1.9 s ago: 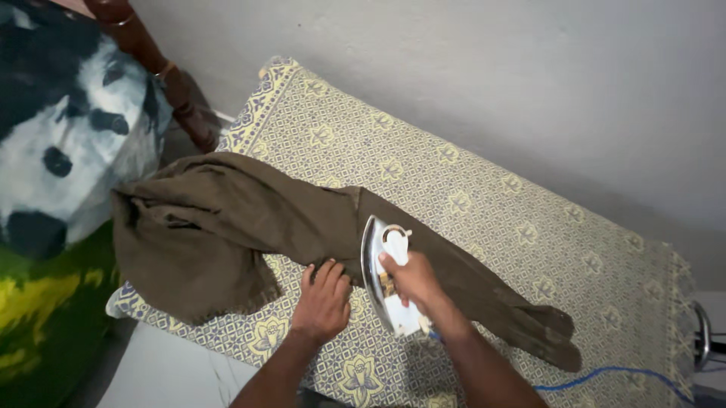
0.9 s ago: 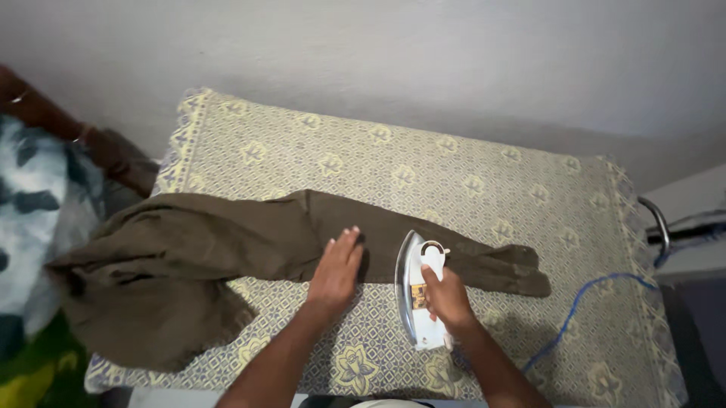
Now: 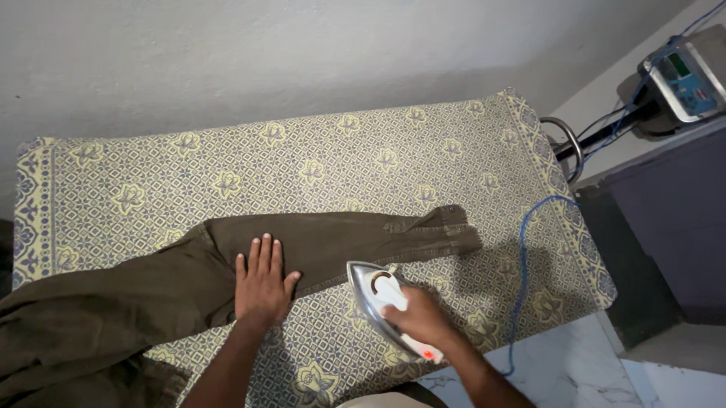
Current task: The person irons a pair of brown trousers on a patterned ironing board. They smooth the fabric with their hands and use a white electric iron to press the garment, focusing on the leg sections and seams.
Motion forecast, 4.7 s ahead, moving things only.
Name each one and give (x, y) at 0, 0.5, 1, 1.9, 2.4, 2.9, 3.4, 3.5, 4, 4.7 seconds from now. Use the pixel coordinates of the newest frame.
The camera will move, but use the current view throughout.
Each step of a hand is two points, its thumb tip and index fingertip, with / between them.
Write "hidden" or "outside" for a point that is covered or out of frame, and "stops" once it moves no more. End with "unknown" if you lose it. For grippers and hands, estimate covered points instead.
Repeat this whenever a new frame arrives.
white electric iron: (388, 309) (504, 230) (530, 140) (543, 177) stops
brown trousers: (159, 292) (159, 292) (159, 292) (159, 292) (184, 302) (183, 303) (195, 298) (201, 297) (205, 297) (210, 296)
left hand: (299, 273)/(276, 241) (336, 312)/(316, 276) (365, 316)/(348, 279) (365, 295)/(364, 274) (376, 292)/(378, 280) (375, 292)/(374, 285) (385, 299)/(383, 292) (385, 299)/(384, 291) (394, 295)/(392, 290) (401, 289)/(403, 273)
right hand: (384, 307)/(391, 302) (510, 234)/(513, 229) (526, 146)/(531, 152) (506, 231)/(511, 230) (468, 261)/(479, 264) (467, 252)/(481, 260) (471, 247)/(483, 247) (476, 251)/(486, 242) (475, 265)/(463, 259) (456, 270)/(449, 264)

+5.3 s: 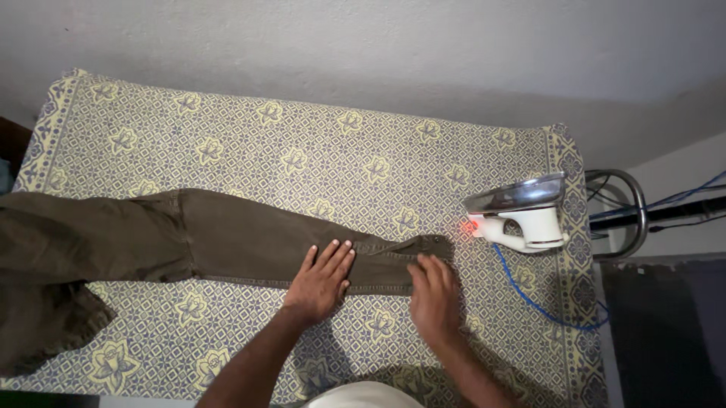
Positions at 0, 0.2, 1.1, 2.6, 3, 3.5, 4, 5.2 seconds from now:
white electric iron: (520, 214) (520, 214) (520, 214) (520, 214) (520, 214) (520, 214) (499, 211) (319, 274)
left hand: (347, 282)/(351, 251) (347, 286)/(356, 254) (372, 286)/(385, 274) (318, 259)/(306, 226) (324, 268)/(304, 234) (337, 301)/(335, 266) (326, 310)/(319, 274) (228, 302)/(228, 268)
right hand: (415, 281)/(413, 260) (421, 258)/(411, 232) (429, 270)/(421, 261) (377, 288)/(394, 249) (378, 288)/(400, 251) (443, 281)/(457, 264) (497, 244)/(500, 223) (306, 285)/(322, 264)

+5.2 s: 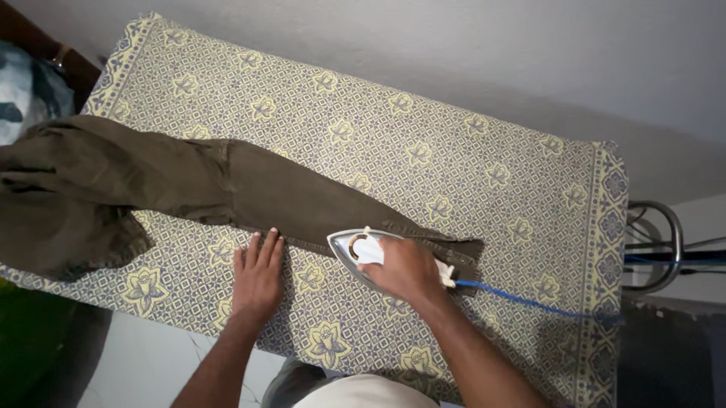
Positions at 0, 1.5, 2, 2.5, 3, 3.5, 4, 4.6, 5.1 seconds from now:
white electric iron: (383, 262) (350, 251) (364, 261) (352, 257) (345, 253) (360, 266) (349, 258) (362, 264) (357, 264)
left hand: (273, 269)/(278, 236) (268, 240)/(264, 234) (268, 245)/(261, 242) (291, 260)/(287, 229) (283, 268)/(268, 234) (283, 274)/(278, 241) (290, 277)/(268, 238) (291, 274)/(277, 239) (289, 275)/(276, 240)
right hand: (360, 268)/(377, 251) (341, 246)/(365, 234) (356, 258)/(372, 244) (345, 253)/(361, 240) (336, 249)/(353, 238) (354, 265)/(365, 250) (339, 256)/(355, 247) (353, 261)/(368, 255) (346, 259)/(361, 252)

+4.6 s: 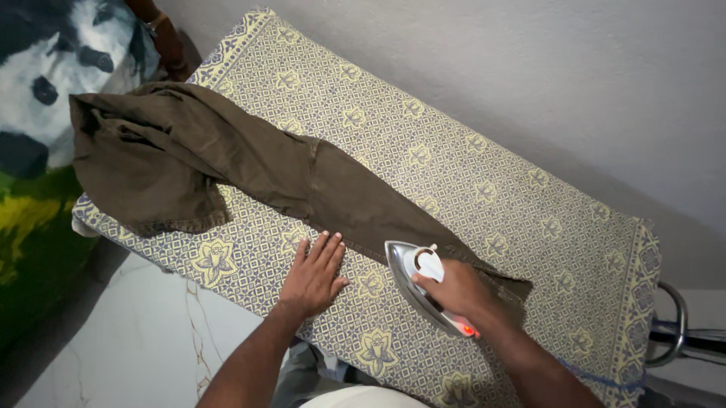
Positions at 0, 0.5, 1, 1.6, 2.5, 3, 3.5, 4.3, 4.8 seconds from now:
white electric iron: (425, 284) (422, 285) (417, 275) (425, 285) (444, 317) (449, 330) (430, 308) (429, 304) (435, 297)
left hand: (348, 279)/(340, 243) (347, 280)/(339, 244) (350, 276)/(346, 240) (355, 277)/(350, 239) (364, 279)/(365, 242) (372, 278)/(383, 242) (373, 274)/(386, 243) (372, 272)/(386, 243) (370, 261)/(386, 237)
right hand: (416, 280)/(426, 277) (409, 277)/(420, 273) (406, 267)/(419, 269) (408, 285)/(424, 278) (434, 298)/(440, 310) (459, 318)/(455, 329) (450, 298)/(435, 309) (455, 293)/(435, 298) (467, 291)/(447, 291)

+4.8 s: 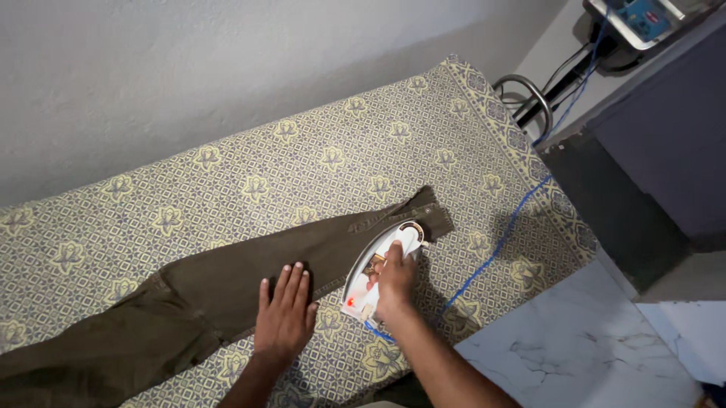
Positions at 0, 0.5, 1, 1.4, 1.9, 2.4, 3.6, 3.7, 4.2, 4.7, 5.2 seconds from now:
white electric iron: (382, 271) (391, 270) (382, 284) (391, 281) (391, 286) (399, 276) (407, 287) (412, 288) (447, 308) (436, 285) (438, 278)
left hand: (312, 304)/(303, 273) (312, 301)/(302, 269) (314, 316)/(303, 279) (303, 324)/(294, 288) (302, 323)/(292, 288) (300, 323)/(289, 288) (298, 325)/(294, 292) (299, 327)/(294, 294) (333, 315)/(332, 280) (360, 296)/(351, 259) (375, 279)/(368, 245)
right hand: (396, 242)/(385, 256) (404, 244)/(394, 257) (396, 257)/(384, 271) (408, 256)/(395, 269) (407, 260)/(398, 274) (412, 251)/(403, 265) (417, 262)/(410, 278) (420, 266)/(414, 280) (448, 285)/(451, 301) (438, 267)/(440, 279) (439, 258)/(451, 259)

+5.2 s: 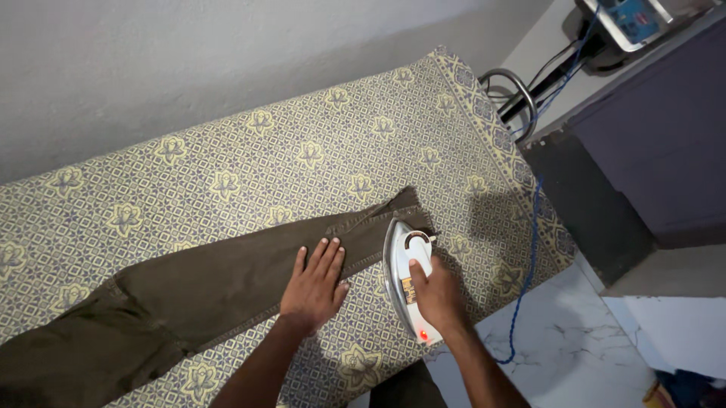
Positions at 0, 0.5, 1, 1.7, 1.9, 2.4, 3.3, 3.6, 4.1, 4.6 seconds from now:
white electric iron: (412, 281) (409, 287) (403, 283) (402, 280) (403, 276) (422, 287) (401, 286) (409, 283) (410, 268) (427, 269)
left hand: (347, 284)/(340, 248) (349, 286)/(338, 247) (342, 285)/(330, 250) (329, 284)/(324, 255) (327, 285)/(320, 255) (319, 301)/(301, 268) (306, 302)/(290, 272) (308, 302)/(292, 273) (311, 303)/(296, 272) (316, 305)/(299, 270)
right hand: (412, 261)/(425, 261) (407, 266)/(415, 269) (403, 261)/(405, 273) (400, 258)/(406, 276) (402, 255)/(406, 273) (423, 261)/(429, 278) (402, 258)/(405, 283) (413, 258)/(416, 278) (412, 240)/(413, 264) (437, 242)/(435, 264)

